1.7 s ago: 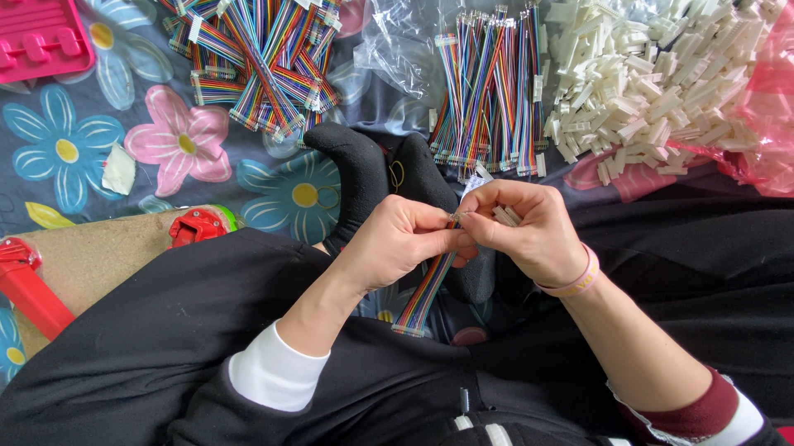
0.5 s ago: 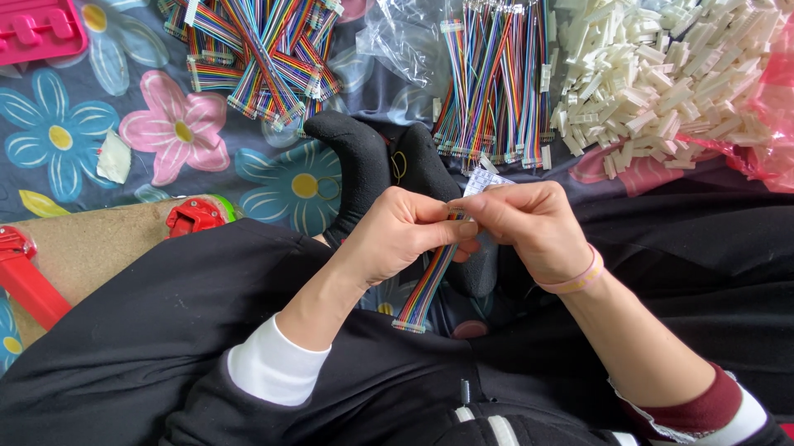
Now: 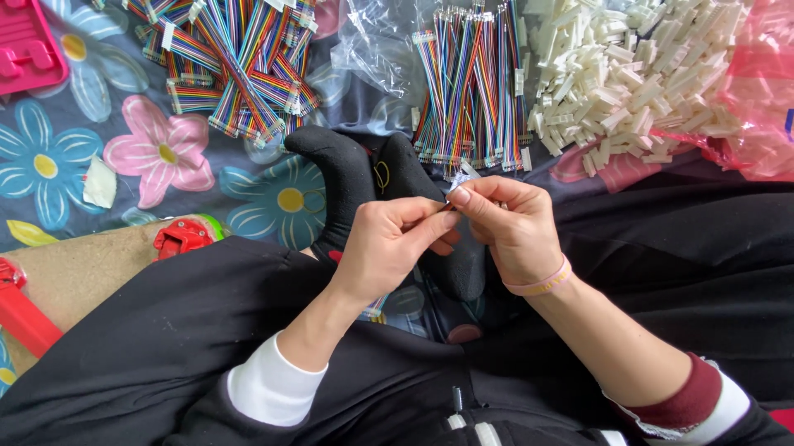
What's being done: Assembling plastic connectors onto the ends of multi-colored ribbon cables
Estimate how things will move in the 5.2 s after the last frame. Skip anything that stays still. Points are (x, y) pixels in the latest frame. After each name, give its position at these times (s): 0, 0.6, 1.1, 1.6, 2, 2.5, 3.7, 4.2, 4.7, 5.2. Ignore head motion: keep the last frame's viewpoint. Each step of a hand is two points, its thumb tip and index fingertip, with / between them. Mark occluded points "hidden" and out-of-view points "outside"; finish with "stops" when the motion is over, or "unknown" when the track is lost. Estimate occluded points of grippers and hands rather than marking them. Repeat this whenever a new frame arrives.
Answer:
rainbow ribbon cable: (403, 266) (411, 220) (389, 255) (381, 268) (378, 266) (377, 266) (376, 271) (370, 270) (378, 261) (377, 243)
white plastic connector: hidden (460, 185) (452, 203) (447, 219) (444, 224) (439, 226) (436, 232) (433, 236) (431, 233) (437, 218)
handful of white plastic connectors: (501, 207) (474, 212) (477, 226) (473, 243) (473, 244) (475, 244) (475, 230) (472, 233) (471, 233) (471, 224)
left hand: (456, 217)/(464, 224) (438, 205)/(447, 204) (440, 234)/(447, 233) (435, 254)/(439, 256) (433, 252)/(436, 256) (427, 250)/(431, 258) (427, 254)/(431, 261) (424, 258)/(428, 266) (420, 249)/(425, 264) (423, 237)/(420, 248)
right hand: (457, 188)/(454, 192) (466, 199)/(450, 172) (452, 207)/(442, 193) (451, 224)/(441, 218) (453, 232)/(443, 225) (448, 231)/(441, 225) (435, 239)/(430, 228) (432, 246)/(430, 236) (431, 240)/(431, 233) (433, 221)/(434, 216)

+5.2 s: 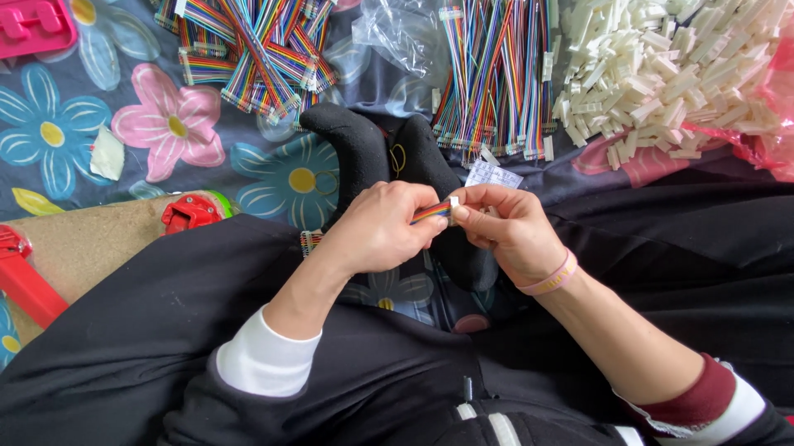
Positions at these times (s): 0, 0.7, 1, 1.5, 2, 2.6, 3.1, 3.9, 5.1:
rainbow ribbon cable: (391, 227) (270, 22) (282, 46) stops
rainbow ribbon cable: hidden hidden (470, 74) (428, 150) (431, 244) (416, 145) (415, 141) (421, 145) (432, 259)
white plastic connector: (454, 204) (326, 41) outside outside outside outside outside outside hidden
handful of white plastic connectors: (489, 212) (501, 206) (509, 198) (488, 237) hidden hidden hidden hidden (514, 201)
left hand: (440, 222)/(436, 234) (371, 52)/(339, 5) (464, 128)/(455, 123) (431, 206)/(433, 234) (432, 179)/(452, 185) (426, 174)/(455, 182) (459, 190)/(464, 194) (446, 173)/(457, 168) (477, 225)/(478, 222)
right hand: (450, 207)/(450, 202) (489, 160)/(472, 166) (501, 155)/(486, 155) (456, 206)/(455, 228) (471, 338)/(467, 357) (463, 206)/(454, 216) (443, 213)/(448, 230) (442, 215)/(450, 236) (449, 201)/(449, 193)

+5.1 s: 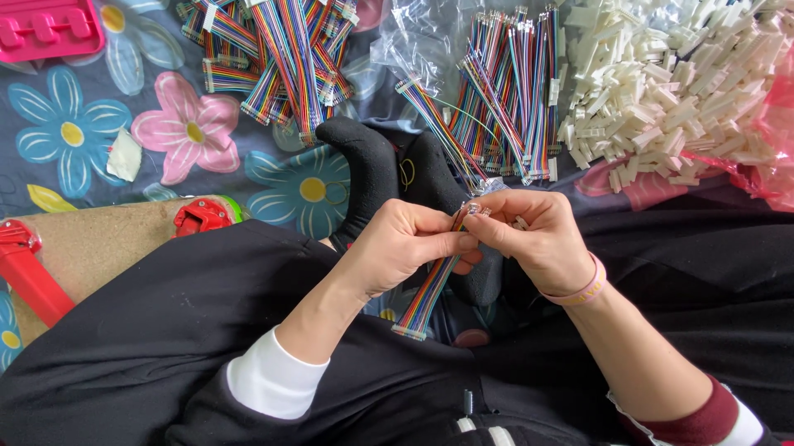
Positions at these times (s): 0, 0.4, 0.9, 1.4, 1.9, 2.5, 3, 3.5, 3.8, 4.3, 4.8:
rainbow ribbon cable: (437, 275) (435, 282) (436, 285) (440, 290) (446, 295) (426, 283) (423, 272) (420, 265) (425, 259) (426, 262) (425, 272)
left hand: (481, 244)/(482, 241) (485, 254)/(484, 252) (484, 253)/(484, 252) (481, 250)/(483, 254) (484, 255)/(483, 259) (480, 243)/(479, 249) (472, 232)/(475, 237) (470, 225)/(471, 226) (468, 221)/(469, 223) (469, 223)/(473, 225) (479, 232)/(482, 239)
right hand: (455, 220)/(455, 212) (457, 229)/(455, 224) (477, 223)/(462, 220) (467, 205)/(450, 213) (476, 202)/(458, 212) (483, 193)/(468, 208) (487, 190)/(461, 204) (493, 201)/(475, 215) (481, 197)/(473, 214) (474, 198)/(461, 199) (472, 204)/(464, 203)

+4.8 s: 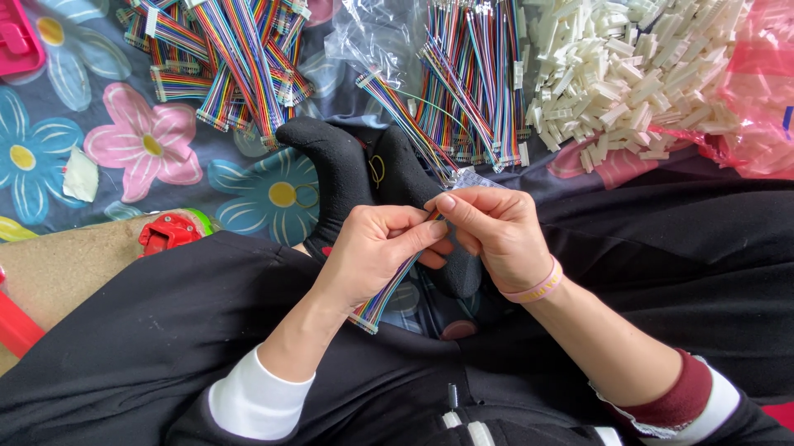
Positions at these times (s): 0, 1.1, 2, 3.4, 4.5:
rainbow ribbon cable: (399, 273) (397, 273) (392, 244) (389, 245) (378, 276)
white plastic connector: hidden hidden hidden (442, 200) (445, 225)
handful of white plastic connectors: hidden hidden (462, 215) (468, 233) (491, 237)
left hand: (449, 227)/(454, 233) (449, 227)/(454, 235) (426, 202)/(436, 207) (435, 221)/(441, 223) (435, 259)/(437, 263)
right hand: (442, 199)/(434, 197) (446, 191)/(428, 201) (458, 200)/(438, 170) (443, 202)/(431, 193) (452, 228)/(443, 228)

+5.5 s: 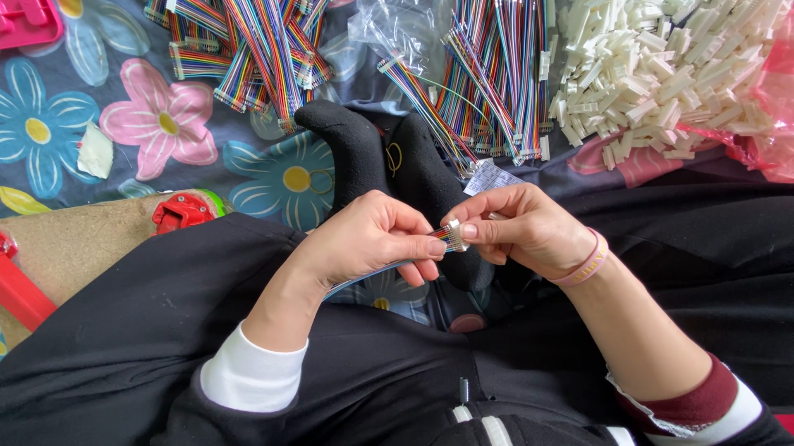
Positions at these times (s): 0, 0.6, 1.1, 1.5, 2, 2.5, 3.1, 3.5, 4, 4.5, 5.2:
rainbow ribbon cable: (387, 265) (384, 266) (384, 262) (381, 254) (383, 236) (379, 235) (272, 61) stops
rainbow ribbon cable: (426, 113) (426, 113) (426, 113) (426, 113) (426, 113) (426, 113) (426, 113) (436, 123) (412, 127) (460, 171) (431, 156)
white plastic connector: (454, 228) (452, 229) (446, 226) (443, 228) (446, 209) (441, 214) outside stops
handful of white plastic connectors: (496, 218) (494, 220) (489, 222) (484, 227) (487, 216) (487, 216) hidden hidden hidden hidden (482, 252)
left hand: (446, 252)/(445, 258) (443, 255)/(443, 259) (438, 247)/(447, 257) (428, 242)/(436, 261) (434, 223)/(426, 236) (434, 225)/(427, 240) (407, 128)/(404, 103) (413, 75)/(398, 55) (295, 148)/(278, 78) (432, 267)/(462, 255) (449, 207)/(443, 208)
right hand: (459, 234)/(452, 224) (457, 237)/(452, 225) (440, 232)/(441, 219) (435, 232)/(435, 223) (443, 212)/(444, 204) (443, 218)/(444, 211) (503, 141)/(524, 124) (508, 131)/(507, 121) (465, 191)/(483, 216) (470, 254)/(458, 287) (455, 211)/(439, 264)

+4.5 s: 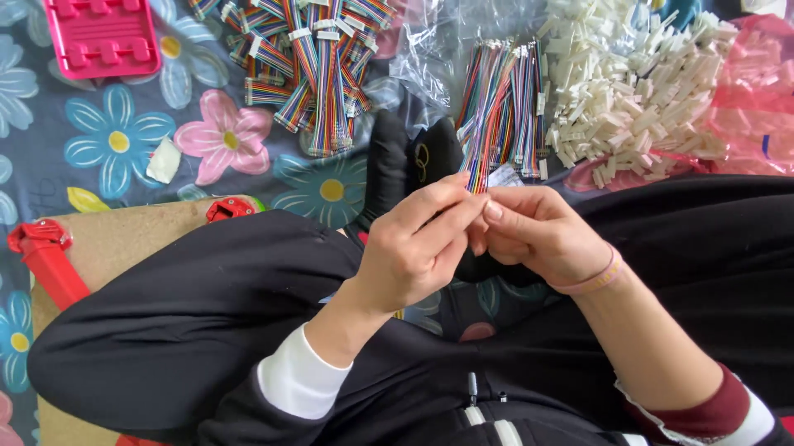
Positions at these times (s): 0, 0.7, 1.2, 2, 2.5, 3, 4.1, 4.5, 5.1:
rainbow ribbon cable: (480, 149) (454, 157) (444, 157) (426, 189) (445, 203) (451, 228) (453, 238) stops
handful of white plastic connectors: hidden (495, 231) hidden hidden hidden (506, 183) (502, 187) (504, 190) hidden
left hand: (460, 214)/(484, 197) (468, 193)/(462, 197) (463, 196)/(473, 192) (419, 142)/(430, 141) (459, 170)/(464, 168) (474, 208)/(475, 206) (479, 218)/(481, 213) stops
right hand: (489, 207)/(478, 244) (472, 196)/(459, 243) (451, 219)/(456, 242) (447, 246)/(447, 258) (448, 220)/(446, 228) (455, 189)/(459, 185) (461, 184)/(468, 186) (466, 197)/(469, 193) (468, 186)/(470, 186)

